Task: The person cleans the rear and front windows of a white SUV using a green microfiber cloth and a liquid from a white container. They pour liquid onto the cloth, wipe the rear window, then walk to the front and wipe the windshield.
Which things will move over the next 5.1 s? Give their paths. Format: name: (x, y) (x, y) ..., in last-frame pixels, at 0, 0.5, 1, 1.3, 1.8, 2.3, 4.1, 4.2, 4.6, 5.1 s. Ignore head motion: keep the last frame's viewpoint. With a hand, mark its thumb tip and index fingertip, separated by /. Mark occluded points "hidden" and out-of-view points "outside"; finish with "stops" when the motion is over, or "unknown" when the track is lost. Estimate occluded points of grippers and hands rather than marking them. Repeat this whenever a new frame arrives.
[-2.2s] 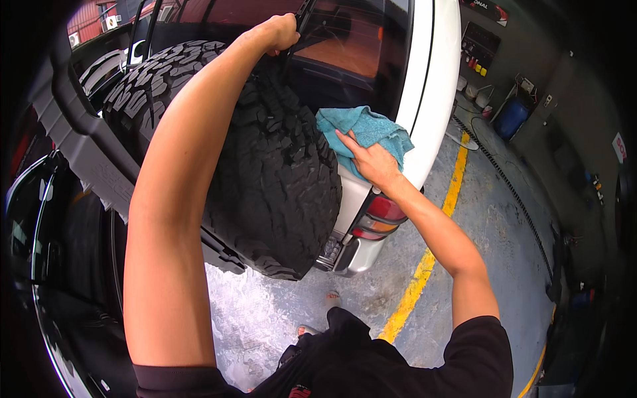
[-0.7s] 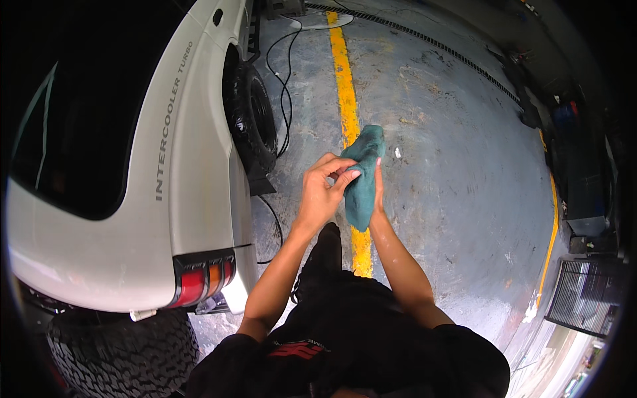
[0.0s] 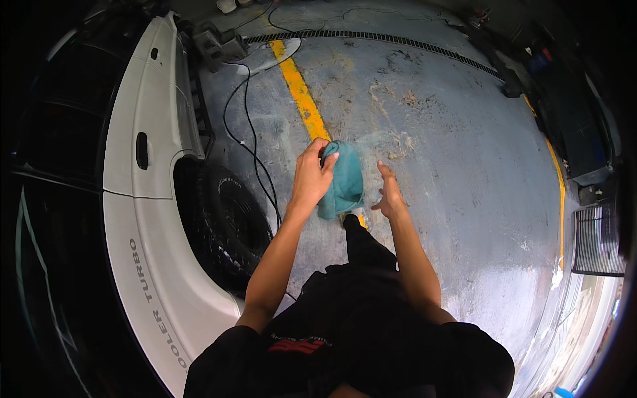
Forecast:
teal microfiber cloth: (341, 181) (318, 81) (323, 11) outside outside outside outside outside outside outside
left hand: (335, 152)/(329, 147) (302, 88)/(300, 86) (328, 18)/(317, 10) outside/(316, 3) outside outside outside outside outside outside
right hand: (382, 159)/(381, 166) (337, 58)/(333, 65) outside/(333, 5) outside outside outside outside outside outside outside

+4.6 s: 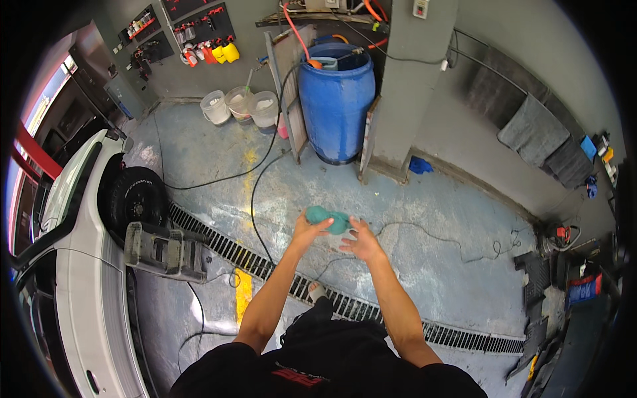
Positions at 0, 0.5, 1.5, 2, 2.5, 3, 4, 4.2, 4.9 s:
teal microfiber cloth: (327, 220) (338, 120) (363, 69) (363, 67) (363, 67) (363, 67) (362, 70) (352, 63) (260, 173)
left hand: (333, 219)/(320, 208) (321, 115)/(311, 103) (335, 73)/(331, 71) (301, 92)/(305, 95) (293, 89)/(298, 87) (293, 84)/(296, 86) (313, 88)/(303, 85) (334, 73)/(331, 79) (255, 163)/(257, 172)
right hand: (346, 220)/(359, 215) (337, 114)/(349, 110) (353, 60)/(356, 57) (325, 83)/(326, 88) (328, 83)/(331, 86) (282, 68)/(291, 72) (363, 75)/(368, 69) (353, 66)/(357, 65) (339, 80)/(335, 78)

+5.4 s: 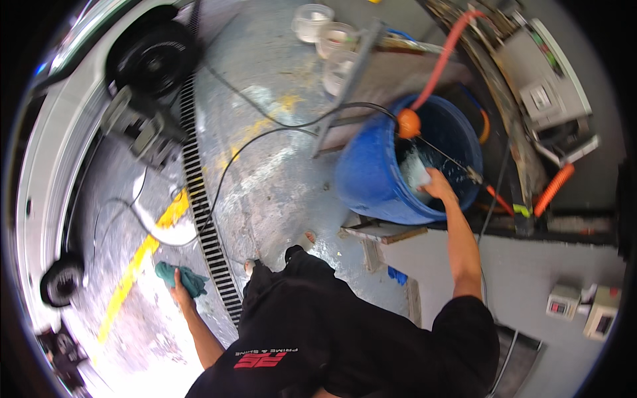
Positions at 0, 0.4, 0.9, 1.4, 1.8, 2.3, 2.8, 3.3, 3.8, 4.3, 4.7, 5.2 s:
teal microfiber cloth: (182, 279) (205, 325) (223, 355) (223, 341) (229, 340) (209, 354) (216, 377) (224, 394) outside outside outside outside
white cut-open plastic jug: (415, 172) (434, 165) hidden hidden hidden hidden (200, 243) (114, 304) (106, 333) (100, 346) (88, 355) (77, 359)
left hand: (176, 270)/(181, 271) (198, 317)/(202, 322) (214, 349)/(221, 354) (215, 336)/(222, 340) (222, 335)/(228, 340) (205, 349)/(211, 352) (210, 373)/(216, 373) (219, 392)/(227, 391) outside outside outside outside
right hand: (420, 189)/(424, 172) (452, 176)/(446, 158) (461, 164)/(461, 147) (454, 174)/(451, 161) (484, 171)/(487, 162) (430, 183)/(434, 167) (212, 248)/(204, 241) (122, 303)/(120, 303) (111, 334)/(107, 331) (104, 346)/(103, 346) (92, 355)/(90, 354) (79, 359)/(77, 357)

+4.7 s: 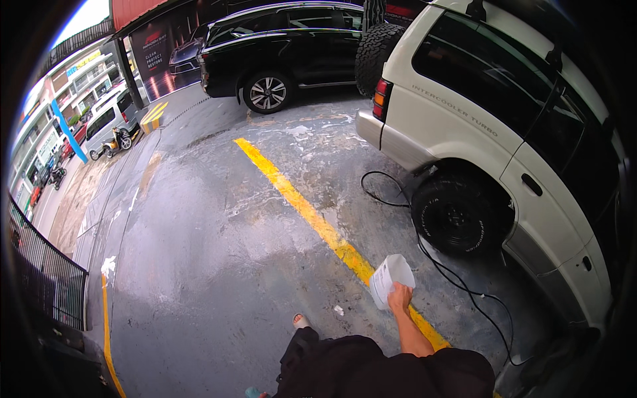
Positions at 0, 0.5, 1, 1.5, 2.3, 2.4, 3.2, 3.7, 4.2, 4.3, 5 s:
teal microfiber cloth: (255, 393) (214, 247) (225, 216) (227, 158) (227, 166) (226, 164) hidden hidden (224, 165) (223, 171) (216, 166)
white cut-open plastic jug: (391, 282) (343, 188) (320, 135) (392, 44) (368, 71) (360, 78) (388, 51) (383, 45) (323, 102) (320, 106) (397, 41)
left hand: (265, 387)/(261, 391) (219, 241)/(216, 245) (236, 215)/(231, 220) (237, 154)/(234, 158) (233, 161)/(226, 169) (233, 158)/(227, 165) (263, 146)/(260, 150) (287, 140)/(287, 145) (238, 163)/(232, 169) (233, 167)/(226, 174) (247, 162)/(241, 168)
right hand: (390, 294)/(392, 289) (341, 195)/(343, 189) (318, 139)/(321, 135) (394, 39)/(401, 36) (368, 69)/(374, 66) (358, 78)/(364, 74) (389, 45)/(394, 45) (385, 45)/(390, 40) (328, 99)/(331, 98) (327, 101)/(330, 101) (397, 36)/(404, 30)

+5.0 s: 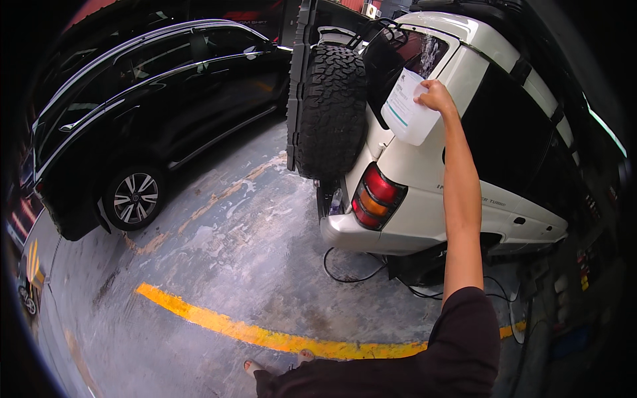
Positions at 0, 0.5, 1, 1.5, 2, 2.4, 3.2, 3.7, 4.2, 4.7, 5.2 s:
teal microfiber cloth: outside outside (179, 363) (191, 381) (205, 397) outside (179, 360) (180, 314) (235, 280) (237, 280) (205, 257)
white cut-open plastic jug: (411, 107) (361, 273) (296, 328) (399, 134) (345, 219) (290, 311) (362, 186) (316, 293) (294, 297) (288, 290) (288, 292)
left hand: (241, 384)/(233, 387) outside (182, 361)/(179, 359) (205, 370)/(201, 371) (210, 394)/(207, 397) (214, 395)/(208, 397) (186, 357)/(181, 359) (187, 315)/(182, 313) (226, 280)/(231, 280) (228, 280)/(235, 281) (196, 269)/(205, 263)
right hand: (417, 99)/(421, 84) (371, 279)/(375, 267) (305, 314)/(306, 308) (403, 121)/(403, 112) (351, 228)/(353, 217) (297, 304)/(297, 297) (365, 175)/(370, 168) (314, 294)/(320, 290) (293, 305)/(296, 305) (279, 298)/(287, 295) (213, 248)/(216, 243)

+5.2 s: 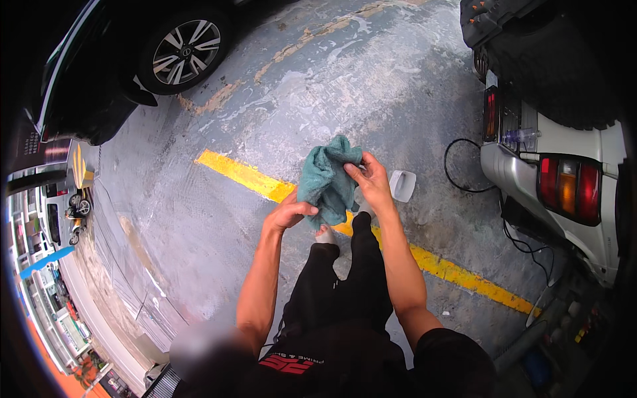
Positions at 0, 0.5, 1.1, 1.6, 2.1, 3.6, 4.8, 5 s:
teal microfiber cloth: (327, 181) (317, 233) (510, 252) (482, 258) outside (508, 225) (427, 25) outside
small clear purple bottle: (521, 136) (521, 136) (521, 136) (521, 136) (521, 136) (512, 131) outside outside
left hand: (313, 211)/(322, 183) (298, 252)/(282, 187) (369, 230)/(373, 198) (319, 212)/(278, 177) unknown
right hand: (344, 167)/(348, 153) (353, 198)/(339, 182) unknown

